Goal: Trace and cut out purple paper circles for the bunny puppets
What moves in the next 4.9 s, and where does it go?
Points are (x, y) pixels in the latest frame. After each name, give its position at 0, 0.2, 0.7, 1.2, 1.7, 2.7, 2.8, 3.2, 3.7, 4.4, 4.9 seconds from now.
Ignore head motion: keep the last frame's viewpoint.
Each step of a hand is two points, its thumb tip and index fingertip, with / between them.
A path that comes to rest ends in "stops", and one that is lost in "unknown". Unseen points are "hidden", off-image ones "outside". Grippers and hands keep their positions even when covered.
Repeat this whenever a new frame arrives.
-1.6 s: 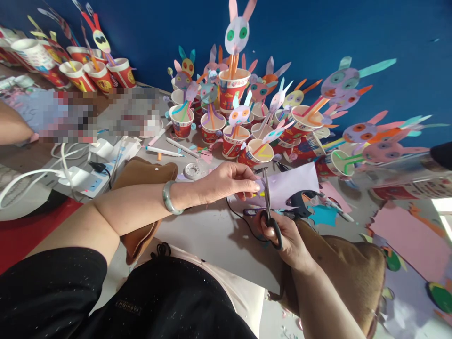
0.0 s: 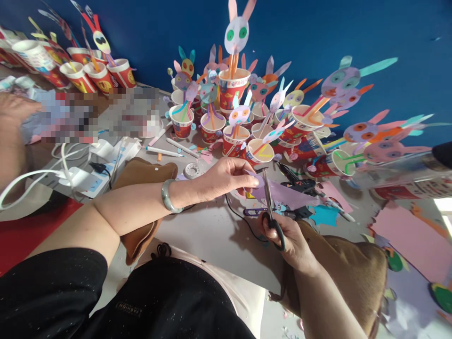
black-handled scissors: (270, 211) (269, 211) (273, 208) (281, 213) (226, 229) (265, 202) (270, 199) (295, 182) (281, 187) (289, 188) (290, 190)
purple paper sheet: (284, 196) (282, 197) (228, 206) (228, 206) (228, 206) (376, 246) (391, 250) stops
small purple paper cutout: hidden (258, 179) (258, 176) (256, 180) (244, 146) (248, 158) (251, 165) (257, 182) (256, 191) (259, 191) (261, 186)
left hand: (261, 182)/(255, 183) (261, 182)/(254, 181) (260, 177)/(251, 179) (255, 181)/(250, 181) (243, 145)/(239, 150) (247, 158)/(240, 162) (250, 165)/(244, 168) (259, 185)/(252, 184) (256, 196)/(250, 195) (265, 186)/(254, 194) (265, 190)/(256, 190)
right hand: (266, 229)/(269, 235) (266, 229)/(269, 235) (268, 225)/(271, 234) (250, 223)/(268, 221) (239, 223)/(235, 225) unknown

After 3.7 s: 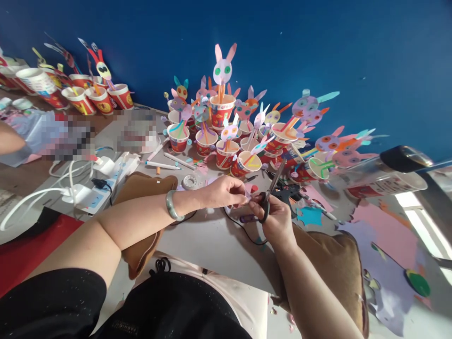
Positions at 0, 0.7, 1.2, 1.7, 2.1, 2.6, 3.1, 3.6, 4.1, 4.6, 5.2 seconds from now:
black-handled scissors: (270, 192) (276, 192) (277, 194) (255, 203) stops
small purple paper cutout: (249, 197) (252, 197) (253, 192) (251, 180) (254, 183) (254, 183) (253, 182) (252, 183) (251, 182) (248, 179) (248, 185)
left hand: (249, 201)/(244, 201) (256, 192)/(247, 200) (257, 196)/(249, 196) (253, 184)/(247, 186) (257, 186)/(248, 190) (258, 186)/(248, 190) (259, 185)/(248, 190) (259, 185)/(248, 190) (254, 186)/(246, 189) (248, 183)/(242, 185) (248, 188)/(244, 189)
right hand: (247, 200)/(251, 202) (253, 199)/(255, 203) (255, 199)/(256, 206) (243, 223)/(240, 209) (243, 220)/(239, 213) (242, 220)/(240, 215) (243, 220)/(240, 216) (242, 218)/(239, 216) (243, 215)/(240, 217) (249, 223)/(243, 222) (248, 221)/(246, 222)

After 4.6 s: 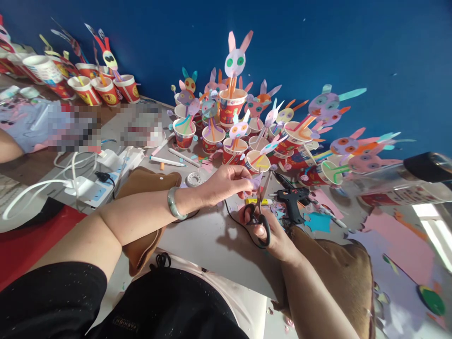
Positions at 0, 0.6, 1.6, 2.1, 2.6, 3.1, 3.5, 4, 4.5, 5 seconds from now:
black-handled scissors: (259, 205) (260, 204) (260, 203) (260, 204) (259, 203) (259, 203) (258, 202) (259, 204) (260, 200) (276, 197)
small purple paper cutout: (256, 181) (257, 186) (256, 186) (255, 185) (254, 183) (253, 180) (253, 180) (253, 178) (252, 177) (257, 204)
left hand: (257, 185)/(250, 186) (256, 191)/(251, 190) (255, 189)/(251, 188) (256, 186)/(249, 185) (256, 184)/(248, 184) (255, 183)/(248, 183) (254, 182)/(248, 182) (255, 181)/(247, 178) (255, 181)/(248, 179) (255, 215)/(249, 212)
right hand: (256, 228)/(248, 224) (254, 225)/(251, 225) (254, 224)/(255, 226) (254, 223)/(256, 226) (254, 221)/(256, 225) (252, 221)/(255, 226) (251, 221)/(254, 226) (253, 221)/(252, 225) (253, 215)/(254, 224) (255, 207)/(257, 209)

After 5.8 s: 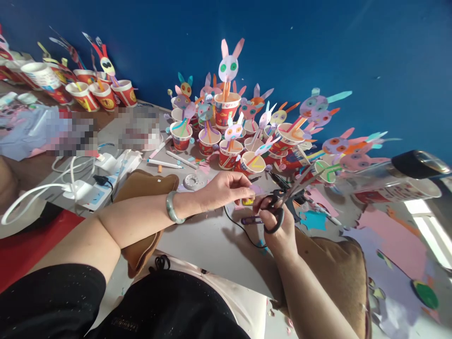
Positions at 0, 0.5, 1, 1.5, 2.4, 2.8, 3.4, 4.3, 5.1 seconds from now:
black-handled scissors: (284, 199) (257, 205) (255, 204) (255, 204) (255, 205) (255, 205) (256, 203) (256, 202) (296, 196)
small purple paper cutout: (254, 190) (254, 184) (255, 187) (255, 187) (255, 186) (254, 185) (253, 184) (251, 182) (239, 141)
left hand: (259, 194)/(251, 194) (257, 186)/(247, 188) (258, 190)/(248, 192) (259, 190)/(249, 192) (258, 189)/(250, 191) (255, 188)/(248, 190) (254, 187)/(247, 188) (250, 183)/(244, 185) (235, 145)/(234, 153)
right hand: (259, 207)/(261, 208) (246, 224)/(244, 216) (244, 223)/(243, 218) (244, 223)/(244, 218) (245, 221)/(247, 220) (245, 220)/(247, 221) (245, 220)/(247, 220) (246, 218)/(247, 222) (291, 203)/(271, 207)

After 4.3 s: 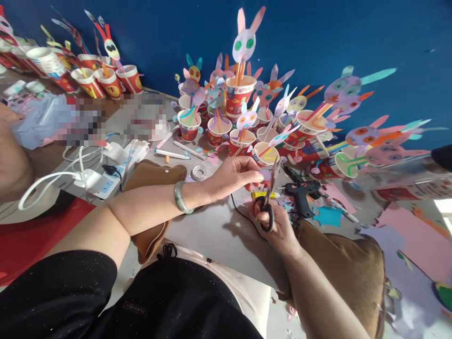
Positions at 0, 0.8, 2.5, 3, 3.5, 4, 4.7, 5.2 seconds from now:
black-handled scissors: (268, 196) (315, 190) hidden (341, 195) (337, 195) (327, 192) stops
small purple paper cutout: (265, 175) (255, 129) hidden hidden hidden hidden hidden hidden
left hand: (264, 176)/(257, 177) (251, 133)/(248, 142) (221, 199)/(223, 198) (221, 199)/(222, 197) (214, 192)/(218, 190) (196, 196)/(198, 195) (193, 190)/(192, 192) (196, 188)/(198, 190)
right hand: (258, 212)/(257, 216) (309, 198)/(284, 202) unknown

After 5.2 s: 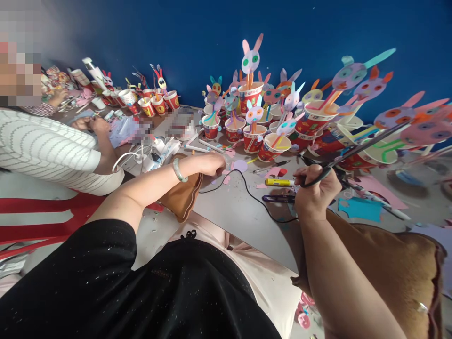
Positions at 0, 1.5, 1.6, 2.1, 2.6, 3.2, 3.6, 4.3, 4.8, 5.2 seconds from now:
black-handled scissors: (329, 166) (324, 167) (324, 166) (324, 165) (321, 165) (295, 168) (279, 171) (288, 169) (288, 168) (283, 171)
small purple paper cutout: hidden hidden hidden hidden hidden (278, 166) (271, 171) hidden hidden hidden
left hand: (215, 174)/(217, 176) (214, 173)/(215, 175) (219, 171)/(219, 173) (226, 177)/(226, 177) (237, 182)/(236, 180) (279, 178)/(274, 171) (267, 180)/(267, 175) (250, 191)/(251, 193) (250, 197)/(252, 199) unknown
right hand: (316, 162)/(301, 176) (308, 162)/(299, 175) (307, 161)/(298, 175) (305, 162)/(299, 175) (301, 163)/(297, 176) (278, 171)/(281, 176) (274, 179)/(281, 186) (273, 173)/(284, 182) (273, 175)/(282, 181) (271, 176)/(279, 184)

